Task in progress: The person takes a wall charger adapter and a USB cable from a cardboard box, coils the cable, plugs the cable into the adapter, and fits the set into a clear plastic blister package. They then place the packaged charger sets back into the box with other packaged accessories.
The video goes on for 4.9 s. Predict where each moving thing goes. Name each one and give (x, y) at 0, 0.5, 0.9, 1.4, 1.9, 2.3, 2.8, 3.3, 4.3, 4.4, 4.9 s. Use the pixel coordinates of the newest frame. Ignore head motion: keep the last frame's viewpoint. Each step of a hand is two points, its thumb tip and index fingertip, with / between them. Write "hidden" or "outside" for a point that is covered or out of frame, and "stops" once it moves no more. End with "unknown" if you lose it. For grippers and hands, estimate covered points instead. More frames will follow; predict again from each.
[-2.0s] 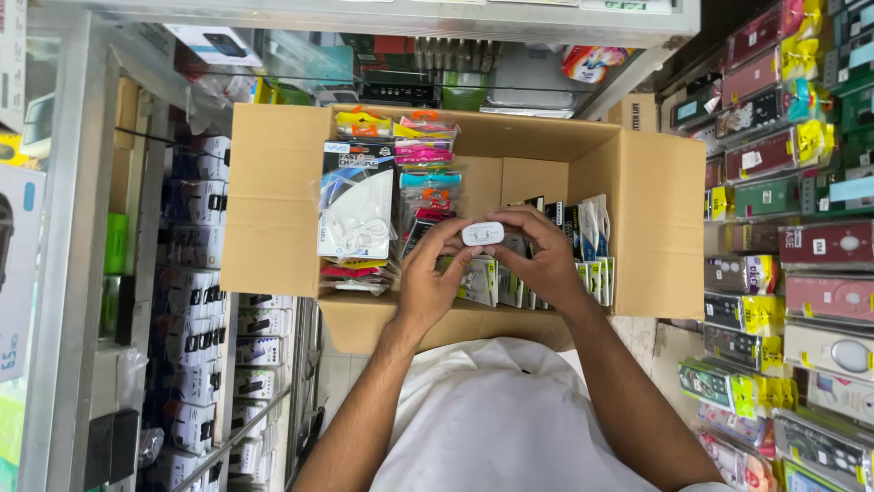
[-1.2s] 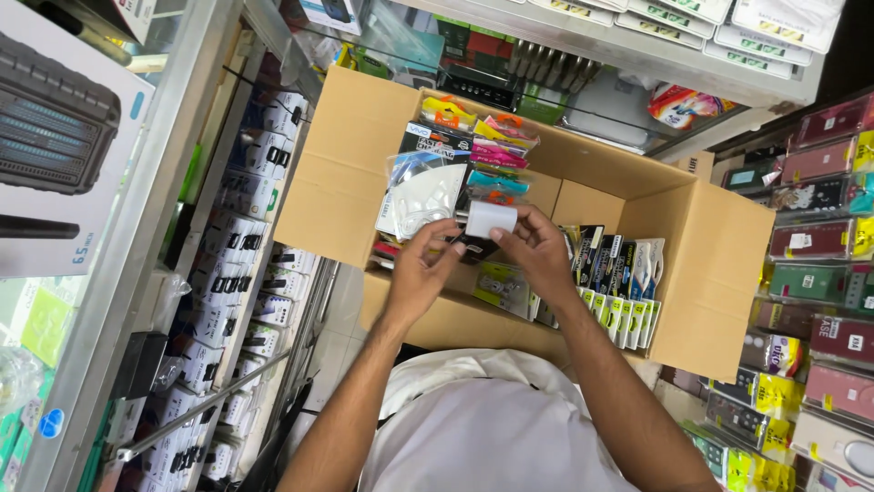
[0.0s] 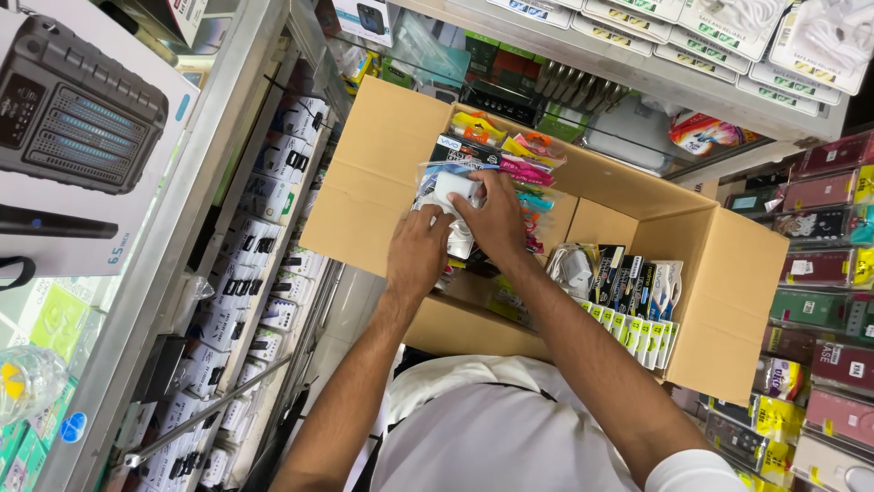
coiled white USB cable: (432, 213) (434, 224) (417, 210) (429, 202) (513, 219) (589, 246) (624, 265) (619, 273) (616, 278) (618, 277) (626, 276)
left hand: (449, 232)/(453, 218) (435, 227)/(432, 213) (420, 216)/(419, 205) (432, 206)/(435, 192) (521, 223)/(518, 190) (601, 252)/(605, 220) (644, 280)/(638, 247) (641, 283)/(629, 263) (633, 295)/(629, 276) (634, 294)/(632, 277) (649, 288)/(653, 273)
right hand: (451, 199)/(472, 180) (451, 197)/(470, 181) (457, 199)/(478, 177) (472, 209)/(499, 169) (556, 245)/(580, 208) (619, 276)/(632, 245) (665, 290)/(688, 257) (667, 293)/(675, 273) (669, 292)/(679, 274) (663, 291)/(675, 277) (662, 292)/(677, 279)

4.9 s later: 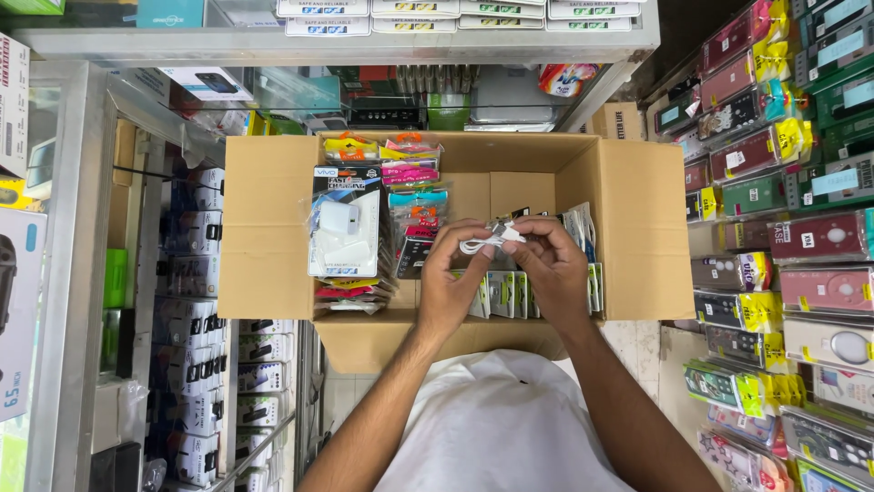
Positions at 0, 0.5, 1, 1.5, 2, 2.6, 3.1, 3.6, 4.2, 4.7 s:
coiled white USB cable: (489, 242) (483, 245) (492, 244) (491, 242) (493, 237) (501, 238) (477, 226) (480, 234) (483, 240) (478, 247)
left hand: (489, 250)/(488, 235) (502, 247)/(498, 239) (488, 233)/(491, 234) (491, 232)/(490, 233) (493, 245)/(495, 229) (497, 248)/(492, 230) (478, 235)/(486, 215) (483, 246)/(486, 220) (487, 251)/(487, 219) (476, 254)/(488, 229)
right hand: (511, 247)/(518, 231) (505, 252)/(511, 239) (512, 252)/(512, 243) (514, 248)/(513, 242) (528, 231)/(521, 227) (531, 227)/(522, 226) (520, 229)/(520, 211) (507, 238)/(507, 219) (516, 228)/(515, 220) (491, 252)/(492, 229)

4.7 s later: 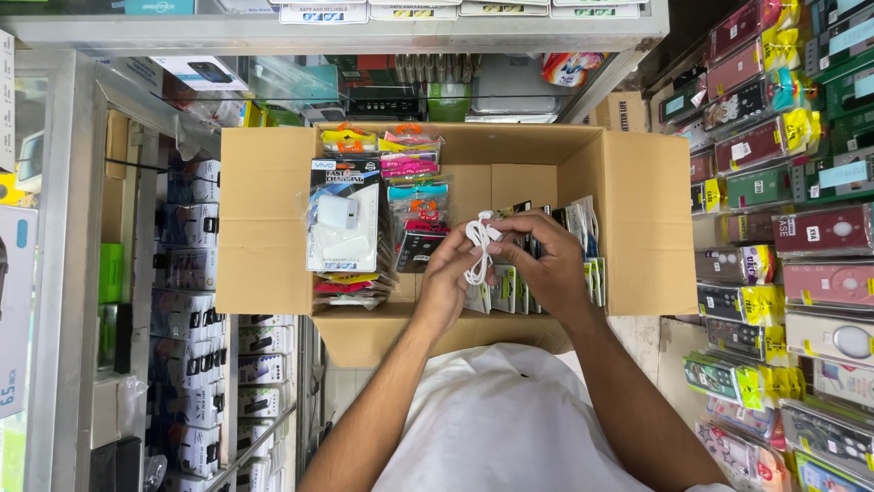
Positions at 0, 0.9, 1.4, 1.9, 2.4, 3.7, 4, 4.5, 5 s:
left hand: (478, 249)/(490, 224) (474, 238)/(481, 225) (477, 239)/(485, 228) (474, 240)/(485, 229) (459, 238)/(486, 237) (473, 236)/(473, 203) (474, 229)/(467, 192) (478, 233)/(468, 196) (490, 247)/(484, 208)
right hand: (493, 248)/(494, 225) (478, 251)/(485, 227) (495, 235)/(486, 228) (508, 224)/(498, 218) (502, 237)/(494, 221) (506, 215)/(506, 214) (505, 216)/(503, 216) (509, 215)/(507, 213) (505, 222)/(500, 212)

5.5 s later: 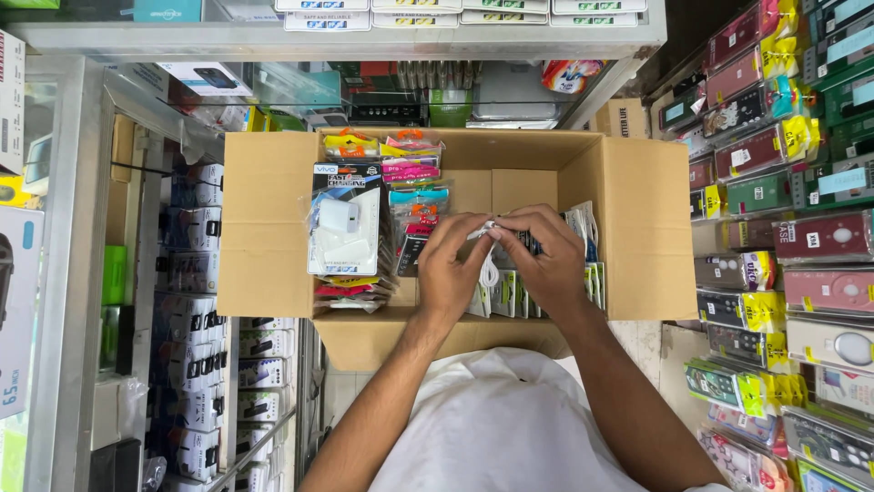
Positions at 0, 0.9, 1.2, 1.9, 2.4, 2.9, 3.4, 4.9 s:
coiled white USB cable: (488, 254) (489, 237) (490, 237) (492, 237) (494, 256) (498, 258) (503, 254) (494, 238)
left hand: (489, 237)/(486, 215) (482, 240)/(489, 221) (483, 244)/(489, 223) (485, 240)/(489, 220) (492, 240)/(488, 223) (497, 243)/(488, 232) (500, 247)/(494, 237) (499, 216)/(489, 202)
right hand: (496, 231)/(502, 222) (494, 246)/(498, 230) (493, 246)/(499, 228) (487, 255)/(485, 236) (506, 242)/(500, 223) (512, 232)/(508, 226) (521, 236)/(516, 229) (508, 240)/(502, 235)

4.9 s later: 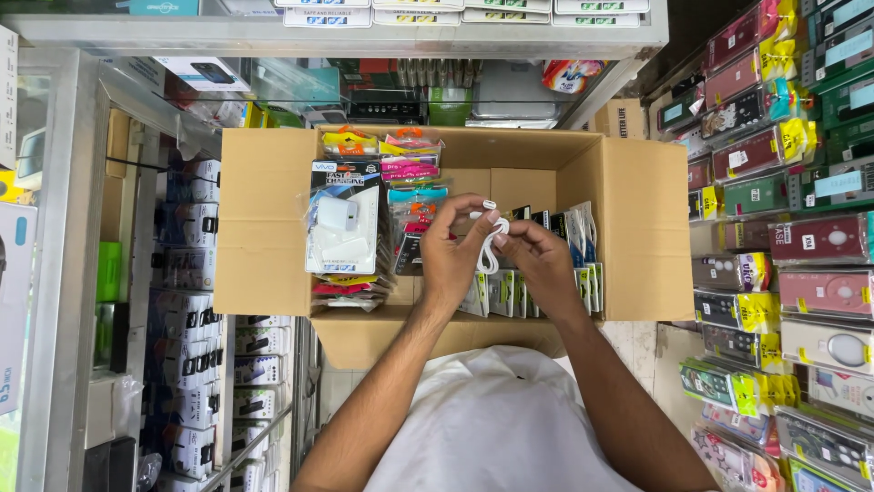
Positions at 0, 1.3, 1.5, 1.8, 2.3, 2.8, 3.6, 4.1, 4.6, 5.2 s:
white wall charger adapter: (337, 213) (337, 213) (337, 213) (346, 218) (336, 220) (397, 234) (462, 233) (468, 229) (470, 228) (476, 231)
coiled white USB cable: (489, 239) (495, 244) (501, 243) (507, 250) (515, 253) (514, 255) (512, 263) (515, 263) stops
left hand: (494, 217)/(484, 203) (496, 240)/(500, 218) (440, 234)/(445, 212) (351, 234)/(344, 184) (345, 237)/(338, 195) (410, 252)/(396, 211) (473, 254)/(465, 213) (478, 249)/(476, 211) (476, 248)/(482, 212) (485, 256)/(491, 220)
right hand: (503, 241)/(497, 235) (510, 235)/(498, 235) (523, 228)/(511, 242) (526, 226)/(512, 236) (529, 223)/(513, 228) (529, 225)/(516, 236) (520, 235)/(506, 240) stops

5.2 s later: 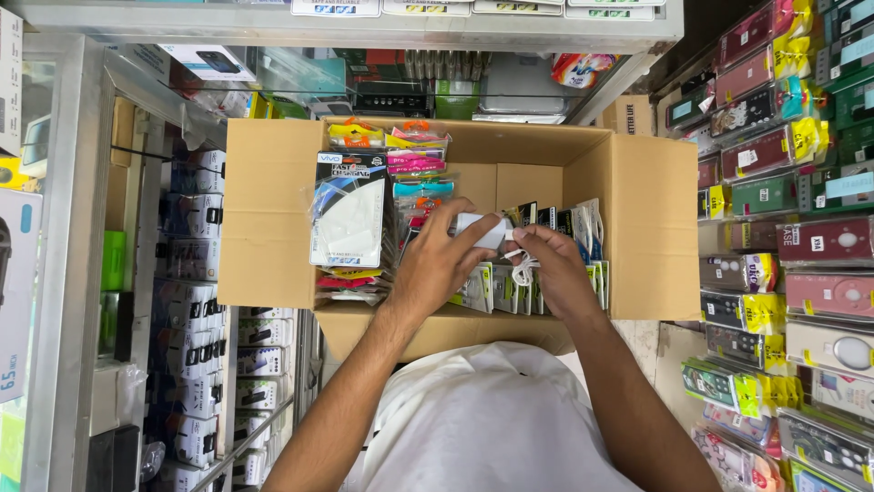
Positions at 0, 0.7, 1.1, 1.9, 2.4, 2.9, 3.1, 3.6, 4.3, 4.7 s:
white wall charger adapter: (481, 231) (474, 234) (470, 231) (476, 233) (475, 231) (472, 235) (472, 232) (466, 228) (436, 215) (430, 217)
coiled white USB cable: (522, 265) (522, 261) (530, 247) (512, 239) (511, 238) (506, 239) (507, 239) (512, 230) stops
left hand: (488, 256)/(495, 219) (471, 250)/(463, 218) (457, 244)/(451, 205) (467, 258)/(460, 211) (465, 254)/(459, 207) (466, 253)/(445, 205) (464, 248)/(447, 204) (456, 245)/(448, 207) (426, 231)/(419, 203) (418, 230)/(417, 202)
right hand: (522, 233)/(507, 240) (520, 233)/(508, 238) (510, 241)/(510, 239) (524, 239)/(512, 229) (518, 239)/(510, 228) (512, 244)/(509, 233) (507, 247)/(507, 231) (503, 253)/(518, 208) (519, 253)/(521, 227) (531, 250)/(535, 218)

